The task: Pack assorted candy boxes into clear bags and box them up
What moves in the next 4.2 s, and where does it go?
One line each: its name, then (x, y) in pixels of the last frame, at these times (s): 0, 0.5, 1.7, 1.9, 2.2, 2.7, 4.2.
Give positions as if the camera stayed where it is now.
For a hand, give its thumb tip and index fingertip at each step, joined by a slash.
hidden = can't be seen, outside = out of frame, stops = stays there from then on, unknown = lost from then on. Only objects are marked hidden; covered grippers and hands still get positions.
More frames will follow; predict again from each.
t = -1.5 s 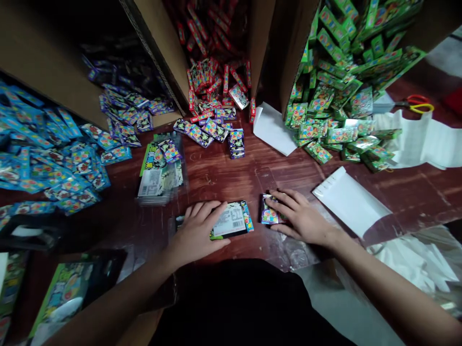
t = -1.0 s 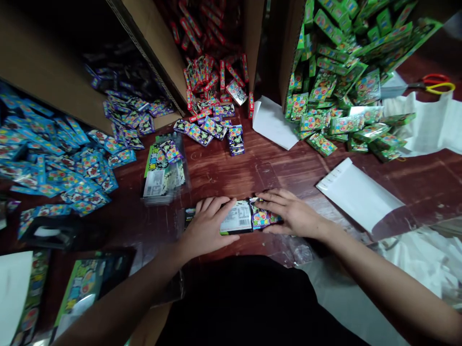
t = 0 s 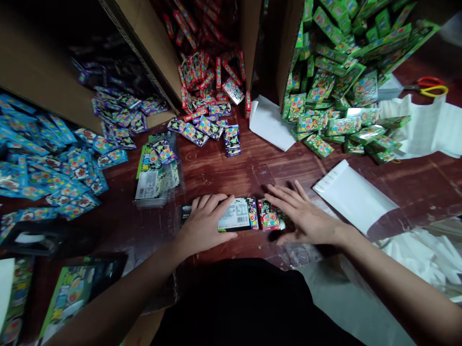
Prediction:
clear bag with green printed label: (217, 216) (222, 218) (234, 202) (254, 218) (251, 231) (253, 229) (260, 224)
green candy box: hidden (292, 236) (259, 180) (262, 176) hidden hidden hidden
white sticker sheet: (354, 197) (354, 197) (354, 197) (354, 197) (354, 197) (354, 197) (316, 203)
left hand: (232, 233)/(235, 199) (236, 237)/(239, 200) (255, 212)/(236, 175) (250, 198)/(243, 179) (243, 205)/(242, 190) (242, 190)/(243, 185) (314, 204)/(321, 191)
right hand: (273, 241)/(263, 196) (269, 235)/(257, 200) (268, 206)/(269, 173) (269, 193)/(267, 179) (266, 202)/(262, 194) (271, 200)/(271, 188) (325, 177)/(323, 174)

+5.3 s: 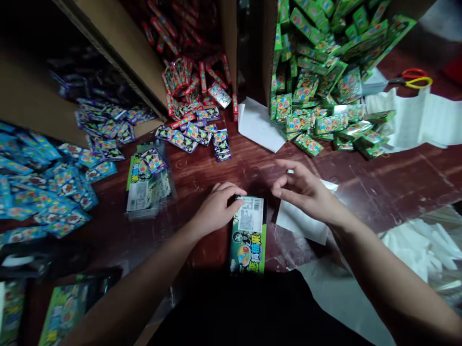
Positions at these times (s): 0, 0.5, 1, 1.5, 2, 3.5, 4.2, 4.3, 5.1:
clear bag with green printed label: (248, 237) (243, 242) (213, 200) (224, 225) (232, 255) (235, 269) (82, 313) (49, 337) hidden
clear bag with green printed label: hidden hidden hidden hidden hidden (147, 187) (147, 187) (142, 194) (176, 249)
left hand: (241, 199)/(246, 195) (241, 209)/(245, 203) (189, 197)/(177, 175) (215, 230)/(205, 212) (218, 237)/(218, 222) (227, 238)/(230, 232) (105, 332)/(39, 317) outside/(15, 337) (174, 236)/(181, 214)
right hand: (280, 192)/(279, 163) (251, 205)/(247, 166) (257, 201)/(279, 163) (242, 210)/(266, 168) (246, 237)/(253, 193) (237, 232)/(236, 218) (73, 278)/(80, 256) (117, 251)/(109, 218) (178, 224)/(168, 204)

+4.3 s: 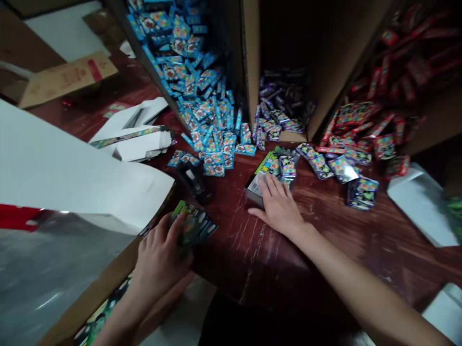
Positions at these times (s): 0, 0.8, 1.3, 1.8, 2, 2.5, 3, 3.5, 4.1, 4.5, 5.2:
clear bag with green printed label: (266, 178) (306, 252) (347, 257) (332, 251) (345, 242) stops
purple candy box: (287, 167) (287, 167) (287, 167) (287, 167) (316, 189) (342, 199) (397, 255) (402, 232) (352, 217) (338, 225) (342, 221)
blue candy box: (245, 150) (245, 150) (245, 150) (245, 150) (260, 159) (305, 186) (392, 240) (412, 250) (387, 231) (365, 233) (359, 231)
left hand: (191, 246)/(187, 214) (326, 245)/(328, 228) (355, 273)/(342, 260) (303, 217)/(291, 193) (269, 157)/(265, 142) unknown
right hand: (246, 209)/(254, 183) (339, 239)/(339, 216) (402, 267)/(386, 252) (327, 233)/(325, 233) (332, 201)/(322, 177) (352, 218)/(354, 177) (403, 283)/(430, 235) (407, 258)/(457, 210) (364, 239)/(380, 190) (372, 252)/(376, 209) outside

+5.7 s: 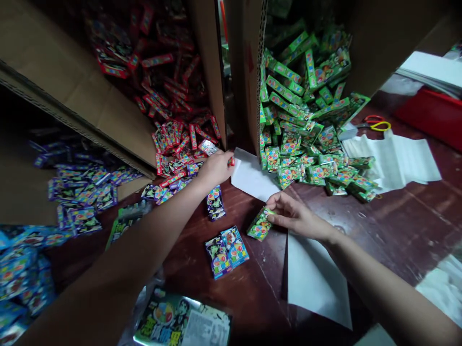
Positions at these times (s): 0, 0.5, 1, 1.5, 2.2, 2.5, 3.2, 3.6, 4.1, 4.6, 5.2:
clear bag with green printed label: (183, 321) (183, 321) (183, 321) (183, 321) outside outside (178, 337) (181, 329) (191, 321) (198, 313) (198, 311)
purple candy box: (218, 256) (218, 256) (218, 256) (218, 256) (218, 256) (211, 264) (214, 306) hidden hidden hidden hidden
blue candy box: (235, 246) (235, 246) hidden hidden (236, 261) (235, 269) (232, 291) (230, 280) (226, 297) hidden hidden
red candy box: (231, 161) (255, 230) (250, 236) (258, 230) (248, 235) (244, 238) (246, 261) (247, 275) (243, 283) (239, 291) (239, 291)
green candy box: (261, 223) (275, 228) (272, 233) (271, 231) (265, 239) stops
left hand: (230, 163)/(231, 154) (254, 215)/(257, 208) (257, 247)/(253, 213) (249, 223)/(246, 217) outside/(198, 336) outside/(155, 337) outside/(183, 305) outside/(187, 300) (207, 342)/(191, 296) (215, 334)/(202, 288) (216, 329)/(203, 283)
right hand: (269, 218)/(269, 210) (276, 247)/(265, 206) (270, 251)/(259, 208) (268, 249)/(265, 207) (244, 300)/(217, 252) (217, 286)/(203, 253) (242, 325)/(213, 277) (239, 310)/(218, 275) (243, 337)/(222, 267) (252, 311)/(230, 268) (248, 315)/(230, 268)

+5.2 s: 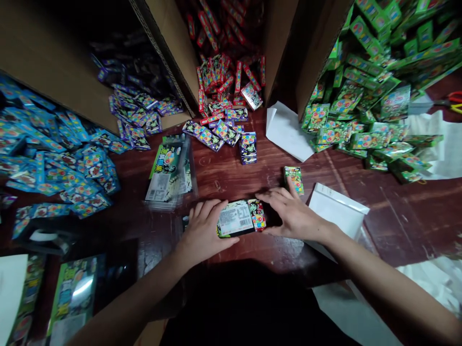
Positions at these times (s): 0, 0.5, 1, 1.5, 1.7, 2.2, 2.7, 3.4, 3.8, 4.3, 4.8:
clear bag with green printed label: (221, 221) (222, 215) (224, 221) (234, 213) (249, 229) (243, 240) (240, 248) (267, 242) (290, 248) (293, 245) (279, 246)
red candy box: (258, 214) (252, 206) hidden hidden hidden hidden hidden hidden hidden hidden hidden
green candy box: (293, 180) (294, 179) (264, 204) (252, 185) (255, 190) hidden hidden hidden hidden hidden hidden
left hand: (233, 235)/(228, 202) (234, 229)/(227, 198) (238, 232)/(229, 200) (249, 220)/(228, 189) (244, 211)/(235, 187) (234, 214)/(235, 206) (235, 209)/(236, 211) (271, 209)/(267, 210) (318, 225)/(321, 228) (312, 223)/(316, 221) (293, 222)/(295, 213)
right hand: (263, 230)/(255, 195) (290, 200)/(286, 166) (272, 217)/(253, 191) (262, 207)/(258, 177) (264, 199)/(258, 190) (258, 216)/(257, 208) (253, 214)/(253, 212) (314, 198)/(306, 191) (328, 184)/(323, 179) (377, 199)/(366, 187) (302, 220)/(302, 185)

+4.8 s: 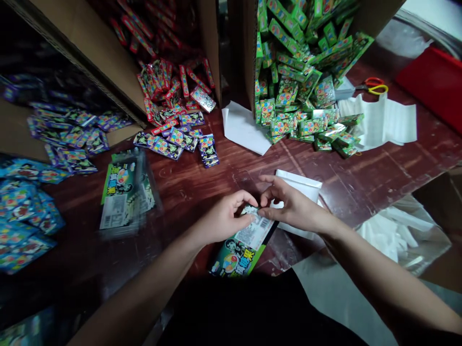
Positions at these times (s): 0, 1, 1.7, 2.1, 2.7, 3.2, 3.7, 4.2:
clear bag with green printed label: (243, 244) (197, 215) (224, 247) (227, 240) (227, 241) (228, 248) (219, 246) (217, 264)
purple candy box: hidden (251, 194) (221, 201) (219, 200) (214, 202) (220, 210) hidden hidden
left hand: (255, 217)/(256, 208) (164, 241)/(144, 224) (221, 233)/(213, 211) (223, 231)/(212, 207) (223, 231)/(211, 209) (226, 236)/(212, 211) (216, 239)/(204, 215) (196, 232)/(201, 226)
right hand: (261, 213)/(257, 180) (252, 196)/(272, 171) (238, 203)/(225, 162) (230, 198)/(223, 153) (225, 201)/(216, 159) (233, 207)/(211, 170) (238, 226)/(243, 185) (231, 233)/(235, 195)

